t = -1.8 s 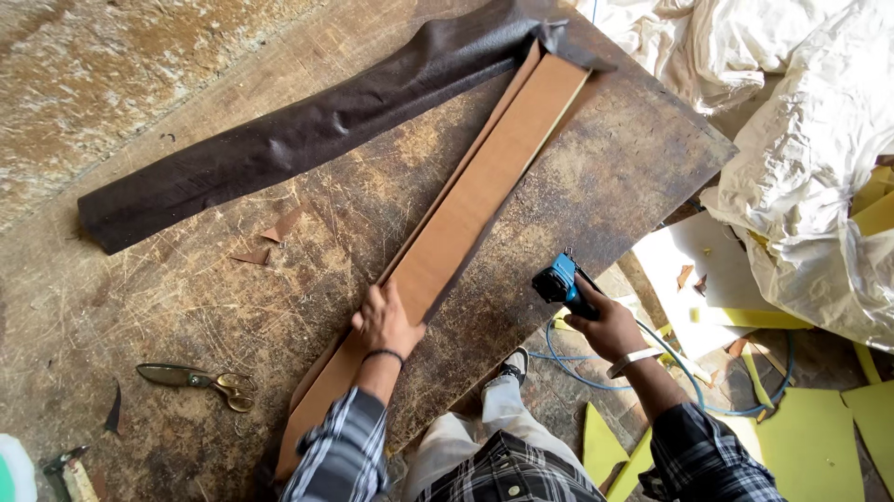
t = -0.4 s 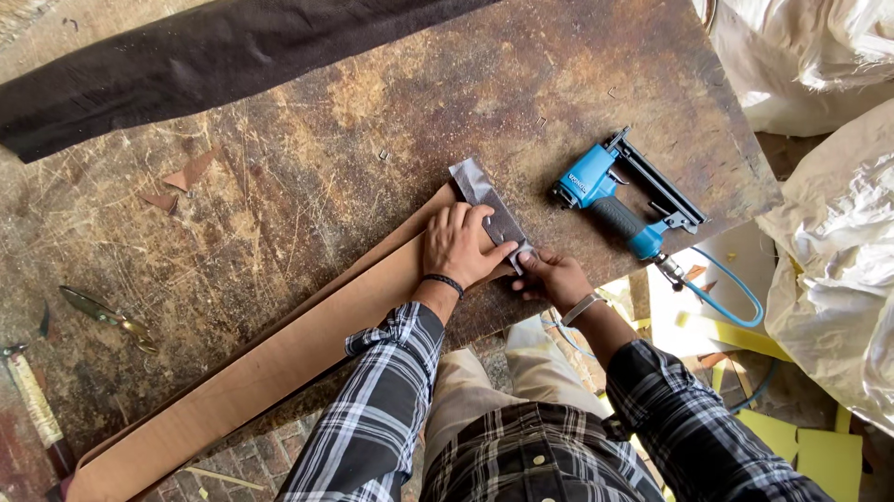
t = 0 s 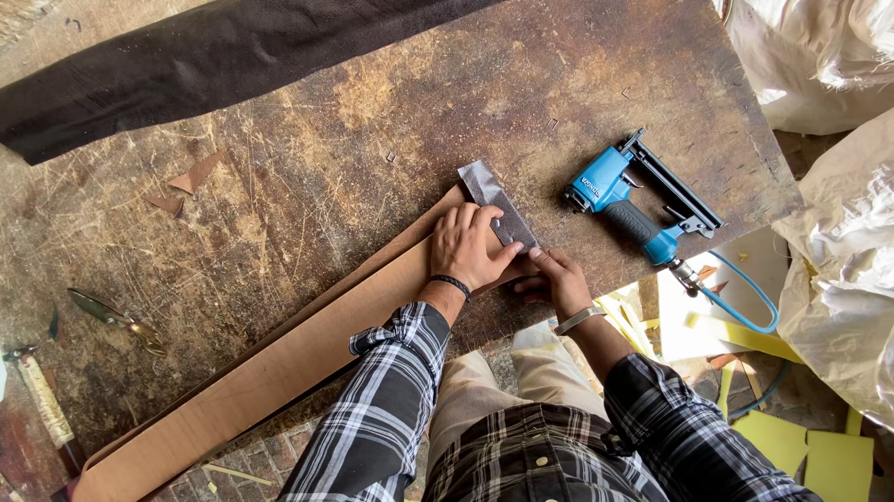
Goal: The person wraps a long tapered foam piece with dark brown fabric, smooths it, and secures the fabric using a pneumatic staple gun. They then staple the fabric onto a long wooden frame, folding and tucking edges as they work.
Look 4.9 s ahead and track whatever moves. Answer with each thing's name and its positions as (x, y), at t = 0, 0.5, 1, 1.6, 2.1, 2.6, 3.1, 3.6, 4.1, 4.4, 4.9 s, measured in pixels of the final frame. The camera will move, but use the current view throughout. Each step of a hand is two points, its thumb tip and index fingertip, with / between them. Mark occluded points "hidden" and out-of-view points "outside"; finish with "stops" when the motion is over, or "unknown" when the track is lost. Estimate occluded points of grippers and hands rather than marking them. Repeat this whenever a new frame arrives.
long tan panel covered in dark brown leather: (314, 344) (311, 344) (315, 344) (312, 333) (304, 344) (299, 357) (288, 365) (295, 359) (300, 371) (317, 340) (364, 336)
blue pneumatic staple gun: (638, 206) (638, 206) (638, 206) (638, 206) (638, 206) (615, 195) (579, 234) (564, 231) (663, 188) (657, 200) (657, 200)
left hand: (517, 243)/(496, 211) (519, 241)/(495, 211) (524, 249)/(492, 213) (508, 244)/(497, 208) (520, 230)/(497, 212) (514, 221)/(496, 221) (507, 223)/(493, 223) (488, 214)/(478, 219) (487, 230)/(476, 211) (451, 214)/(434, 218) (473, 187)/(494, 181)
right hand: (531, 256)/(528, 261) (537, 261)/(528, 263) (530, 267)/(530, 282) (516, 226)/(526, 242) (535, 225)/(531, 221) (593, 229)/(619, 179) (565, 261)/(583, 270) (549, 269)/(571, 273) (616, 225)/(657, 169) (498, 256)/(525, 210) (511, 223)/(525, 190)

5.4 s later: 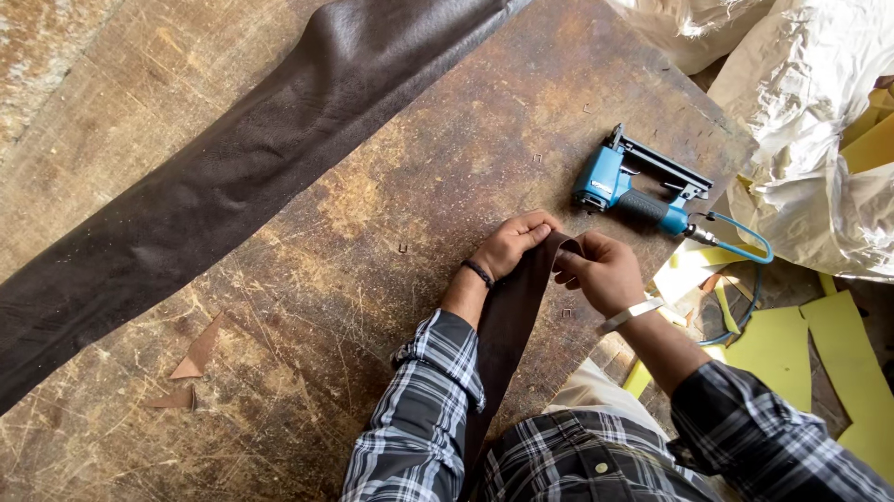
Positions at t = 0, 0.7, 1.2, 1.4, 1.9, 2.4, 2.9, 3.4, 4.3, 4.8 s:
long tan panel covered in dark brown leather: (482, 404) (479, 397) (474, 399) (485, 391) (480, 400) (485, 396) (404, 487) (395, 462) (362, 500) outside
blue pneumatic staple gun: (638, 191) (638, 191) (638, 191) (647, 173) (575, 219) (564, 230) (591, 249) (552, 275) (551, 308) (507, 311)
left hand: (548, 227)/(558, 235) (555, 221)/(552, 209) (526, 231)/(509, 207) (529, 240)/(516, 207) (527, 240)/(507, 212) (530, 256)/(506, 215) (524, 272)/(489, 234) (438, 496)/(417, 501) (449, 425)/(435, 431) (444, 437)/(419, 423)
right hand: (564, 254)/(565, 260) (549, 241)/(538, 251) (536, 235)/(531, 253) (617, 205)/(663, 166) (608, 255)/(618, 253) (596, 272)/(612, 272) (629, 303)/(640, 301) (614, 348)/(623, 336) (561, 436)/(573, 432) (513, 428)/(534, 405)

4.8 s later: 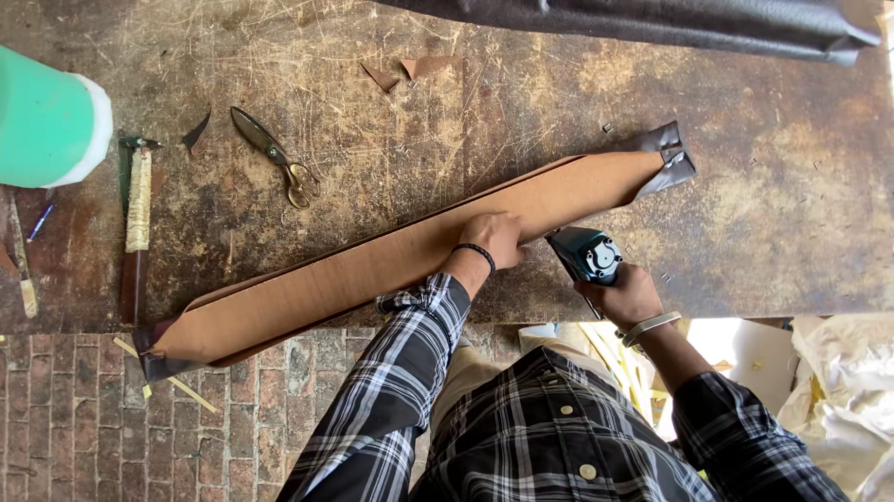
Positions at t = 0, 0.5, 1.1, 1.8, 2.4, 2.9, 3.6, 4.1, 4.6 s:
long tan panel covered in dark brown leather: (416, 251) (402, 259) (416, 255) (419, 242) (456, 245) (444, 248) (448, 244) (415, 257) (415, 257)
blue pneumatic staple gun: (590, 261) (581, 221) (585, 252) (536, 240) (452, 263) (451, 303) (476, 291) (480, 242) (464, 205)
left hand: (524, 252)/(513, 233) (515, 247)/(502, 247) (515, 234)/(511, 225) (378, 301)/(361, 288) (388, 302)/(376, 298) (379, 294)/(374, 289) (379, 296)/(370, 289) (441, 296)/(410, 244) (425, 251)/(400, 238)
right hand: (579, 283)/(600, 287) (582, 248)/(593, 244) (582, 281)/(603, 273) (529, 278)/(536, 270) (452, 281)/(473, 271) (448, 334)/(468, 320) (466, 324)/(478, 317) (468, 263)/(448, 238) (467, 218)/(439, 201)

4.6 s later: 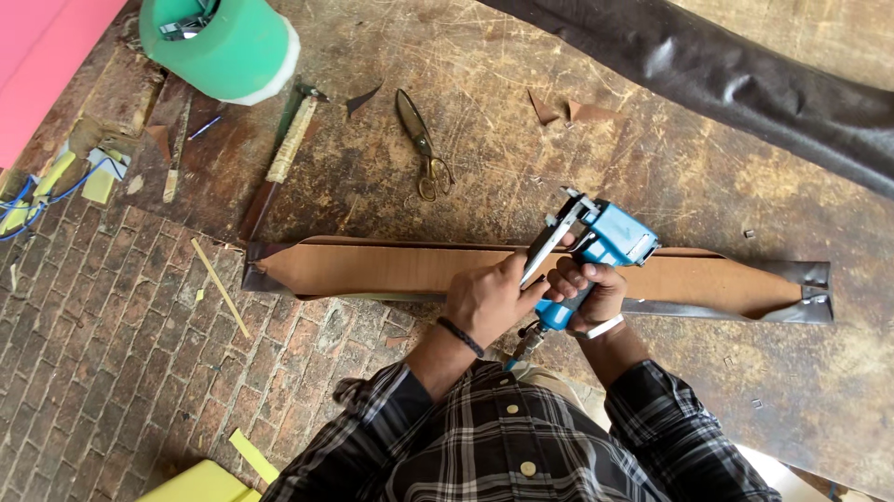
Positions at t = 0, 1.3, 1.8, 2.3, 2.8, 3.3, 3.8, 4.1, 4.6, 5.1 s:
long tan panel covered in dark brown leather: (538, 279) (538, 279) (538, 279) (538, 279) (538, 279) (538, 279) (538, 279) (538, 279) (561, 274) (559, 278)
blue pneumatic staple gun: (592, 254) (409, 191) (391, 181) (392, 173) (422, 214) (496, 244) (506, 260) (506, 267) (485, 254) (450, 270)
strip of metal staples: hidden hidden (231, 3) (338, 140) (376, 202) hidden hidden hidden hidden hidden
left hand: (540, 282)/(521, 261) (252, 32)/(258, 23) (245, 4)/(243, 3) (331, 137)/(330, 134) (387, 200)/(391, 198) (388, 240)/(416, 247) (462, 239)/(488, 247) (454, 242)/(492, 253) (419, 309)/(419, 280) (427, 315)/(425, 312)
right hand: (593, 267)/(570, 241) (425, 208)/(416, 193) (408, 199)/(398, 183) (409, 193)/(398, 176) (436, 232)/(426, 208) (521, 266)/(513, 231) (511, 273)/(494, 251) (510, 279)/(491, 259) (488, 284)/(505, 273) (463, 295)/(479, 284)

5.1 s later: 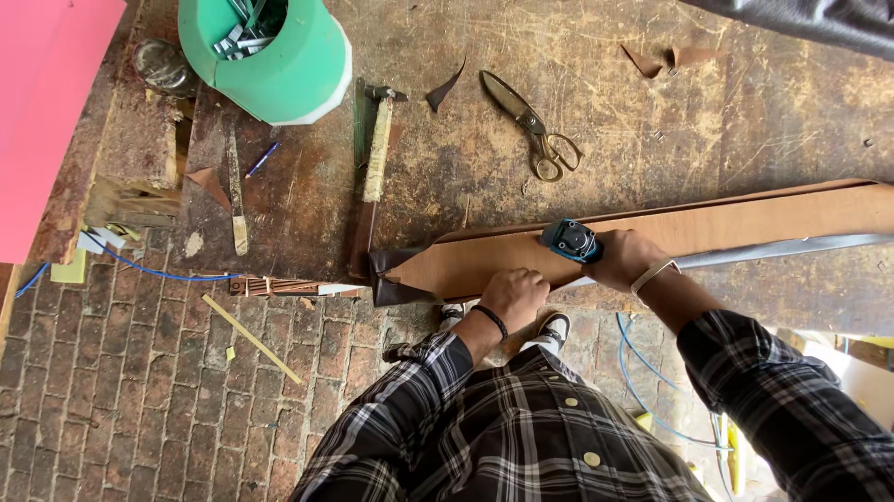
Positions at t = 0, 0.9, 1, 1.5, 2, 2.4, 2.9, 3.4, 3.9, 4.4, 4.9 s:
long tan panel covered in dark brown leather: (677, 234) (662, 242) (662, 242) (661, 239) (678, 231) (657, 247) (652, 258) (650, 275) (694, 278) (722, 280) (748, 269)
blue pneumatic staple gun: (576, 244) (580, 303) (574, 302) (589, 298) (697, 318) (777, 331) (821, 336) (821, 345) (824, 358) stops
left hand: (539, 295)/(535, 292) (524, 269)/(520, 260) (523, 269)/(519, 261) (533, 271)/(525, 260) (618, 246)/(618, 231) (634, 234)/(631, 233) (689, 175)/(678, 168) (710, 244)/(700, 229) (756, 275)/(784, 242) (877, 236)/(853, 219) outside
right hand: (588, 268)/(599, 253) (576, 333)/(595, 330) (573, 330)/(594, 330) (585, 321)/(605, 321) (683, 342)/(700, 345) (781, 360)/(807, 324) (814, 358)/(846, 326) (825, 358)/(852, 325) outside/(866, 251) (877, 261)/(857, 248) (863, 255)/(846, 245)

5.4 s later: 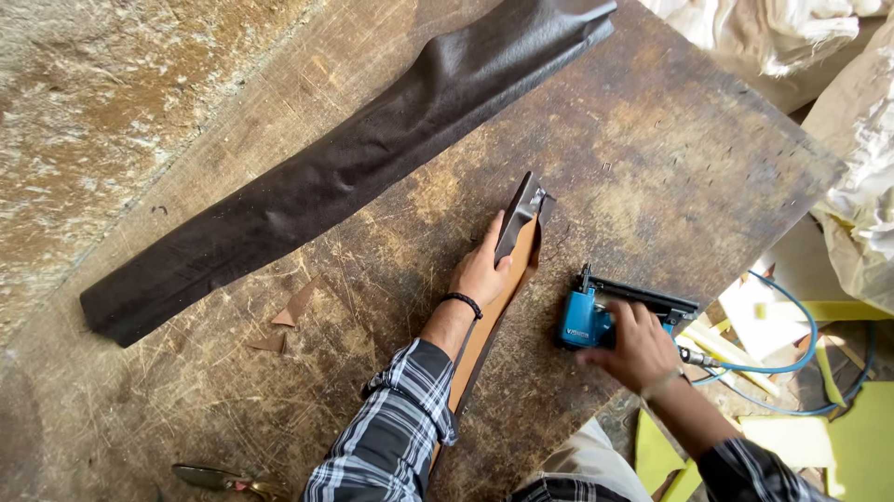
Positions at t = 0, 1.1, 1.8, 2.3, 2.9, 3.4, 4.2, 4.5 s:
long tan panel covered in dark brown leather: (461, 383) (494, 309) (455, 403) (444, 414) (434, 425) (419, 413) (427, 418) (428, 419)
blue pneumatic staple gun: (615, 321) (558, 241) (589, 272) (589, 272) (589, 272) (580, 264) (511, 326) (538, 319)
left hand: (507, 259)/(494, 206) (515, 259)/(503, 204) (517, 265)/(500, 227) (464, 331)/(462, 292) (497, 315)/(482, 267) (466, 325)/(456, 273) (467, 330)/(465, 268) (470, 332)/(461, 273)
right hand: (572, 356)/(601, 297) (562, 264)/(585, 265) (516, 298)/(502, 313) (524, 284)/(508, 283) (518, 280)/(506, 283) (579, 290)/(593, 246) (525, 349)/(546, 346) (549, 332)/(556, 297)

